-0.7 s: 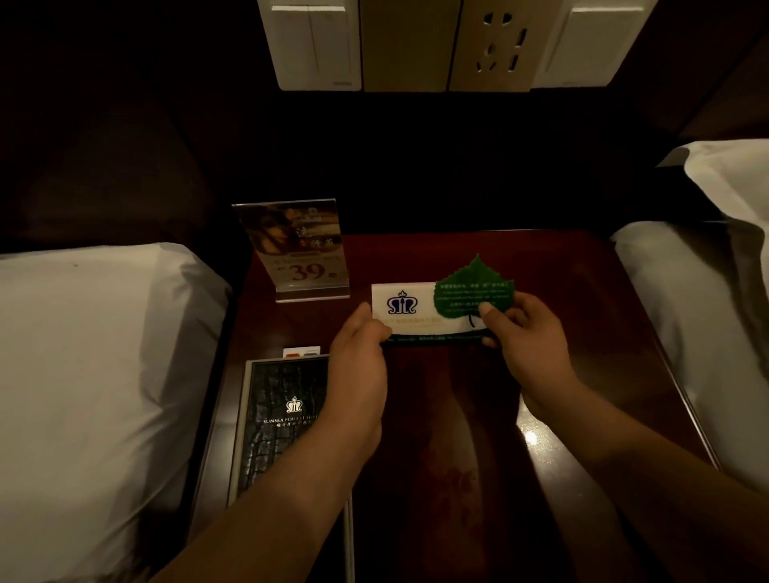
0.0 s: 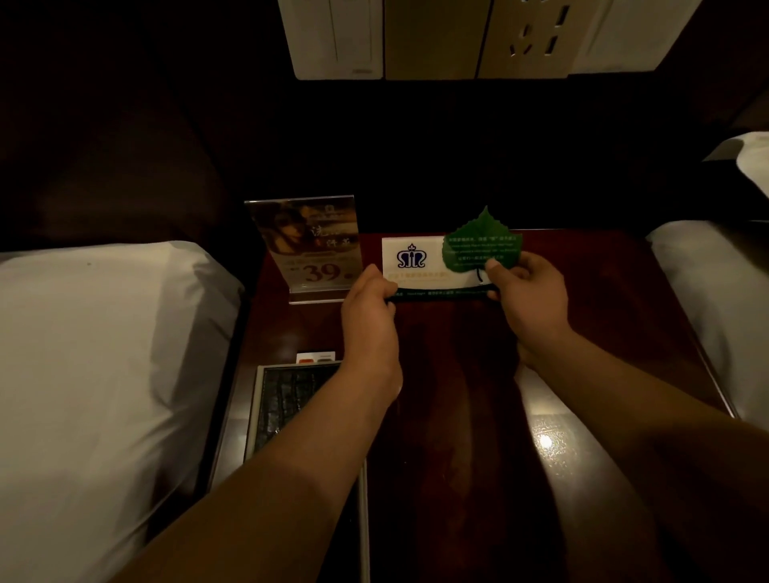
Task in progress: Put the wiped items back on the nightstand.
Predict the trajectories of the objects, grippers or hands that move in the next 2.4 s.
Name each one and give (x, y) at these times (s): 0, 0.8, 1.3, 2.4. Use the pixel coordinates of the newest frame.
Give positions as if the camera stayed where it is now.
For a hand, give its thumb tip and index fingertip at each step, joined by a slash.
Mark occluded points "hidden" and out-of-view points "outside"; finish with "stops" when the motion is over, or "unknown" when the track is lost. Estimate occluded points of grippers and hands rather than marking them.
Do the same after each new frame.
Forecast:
white card with green leaf: (451, 264) (450, 265) (447, 264) (424, 267)
black leather hotel folder: (303, 469) (303, 469) (303, 469) (292, 500)
left hand: (392, 295)/(401, 273) (318, 305)/(323, 294) (323, 311)/(331, 305) (284, 480)/(258, 408)
right hand: (491, 261)/(493, 256) (487, 268)/(495, 258) (485, 275)/(496, 262) (324, 538)/(343, 480)

